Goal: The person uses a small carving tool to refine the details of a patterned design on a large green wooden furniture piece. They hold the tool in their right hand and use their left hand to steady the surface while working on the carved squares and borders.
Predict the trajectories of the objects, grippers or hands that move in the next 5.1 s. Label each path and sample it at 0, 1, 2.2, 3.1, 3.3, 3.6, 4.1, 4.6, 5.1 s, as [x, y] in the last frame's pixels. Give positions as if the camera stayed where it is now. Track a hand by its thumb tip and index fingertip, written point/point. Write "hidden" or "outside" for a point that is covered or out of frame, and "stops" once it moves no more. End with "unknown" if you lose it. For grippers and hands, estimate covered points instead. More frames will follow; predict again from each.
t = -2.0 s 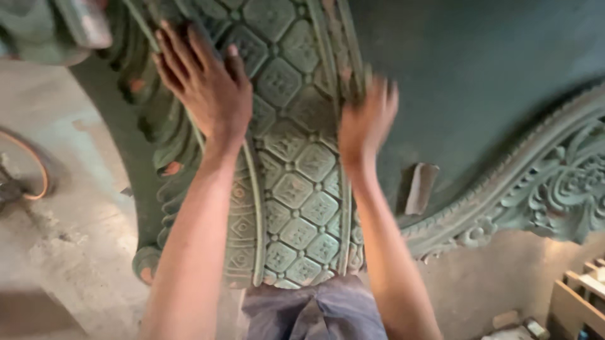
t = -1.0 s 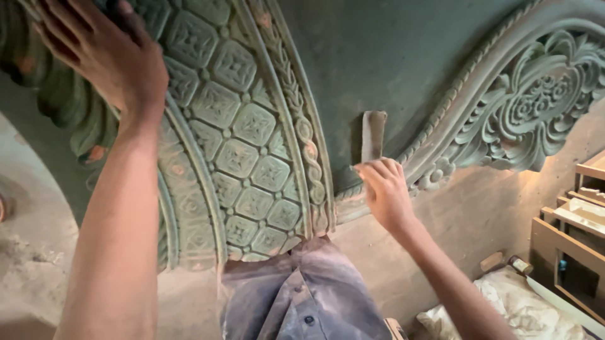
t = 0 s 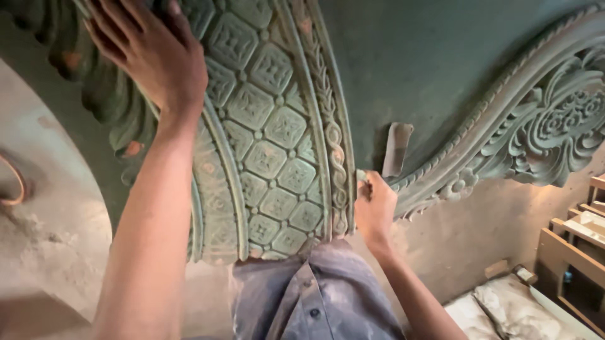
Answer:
small folded piece of sandpaper: [362, 177] hidden hidden [264, 131] [269, 137] [195, 178] hidden hidden hidden
left hand: [167, 3]/outside outside outside [203, 247]/[195, 212] [193, 236]/[187, 204] [176, 194]/[176, 174] [37, 57]/[35, 19] [17, 32]/outside [39, 26]/[44, 6]
right hand: [363, 186]/[363, 175] [295, 58]/[317, 26] [221, 21]/outside [267, 164]/[266, 134] [282, 156]/[276, 133] [212, 192]/[209, 186] [206, 134]/[200, 134] [245, 103]/[280, 104] [235, 104]/[266, 107]

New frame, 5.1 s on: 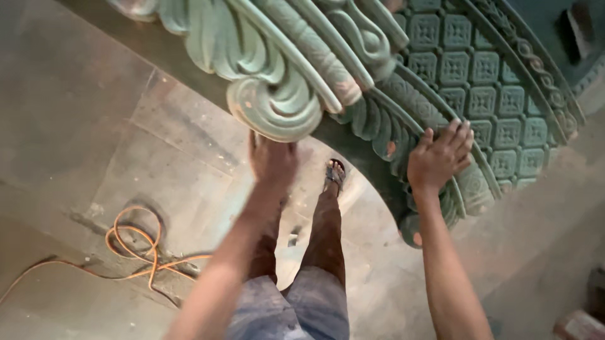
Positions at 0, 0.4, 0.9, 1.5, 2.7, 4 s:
left hand: [304, 142]/[300, 129] [302, 143]/[298, 122] [323, 148]/[321, 117] [378, 206]/[387, 177] [370, 187]/[394, 172] [317, 133]/[331, 107]
right hand: [429, 129]/[457, 119] [429, 138]/[455, 130] [425, 139]/[452, 132] [444, 190]/[471, 184] [461, 195]/[488, 188] [466, 199]/[494, 193]

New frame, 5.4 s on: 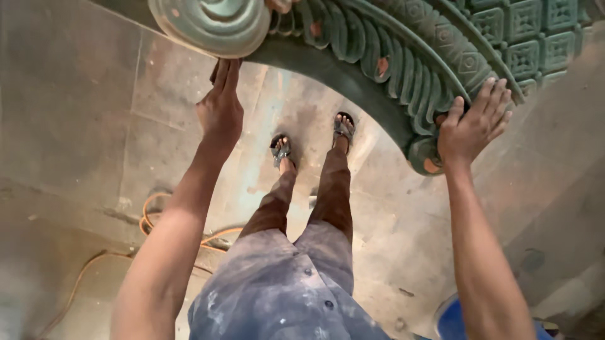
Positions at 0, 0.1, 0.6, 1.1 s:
small folded piece of sandpaper: [216, 72] [220, 73] [371, 186] [297, 100]
left hand: [227, 90]/[234, 53] [241, 93]/[244, 53] [359, 206]/[380, 187] [294, 116]/[284, 92]
right hand: [460, 99]/[492, 78] [462, 98]/[495, 78] [477, 92]/[510, 72] [477, 74]/[510, 50]

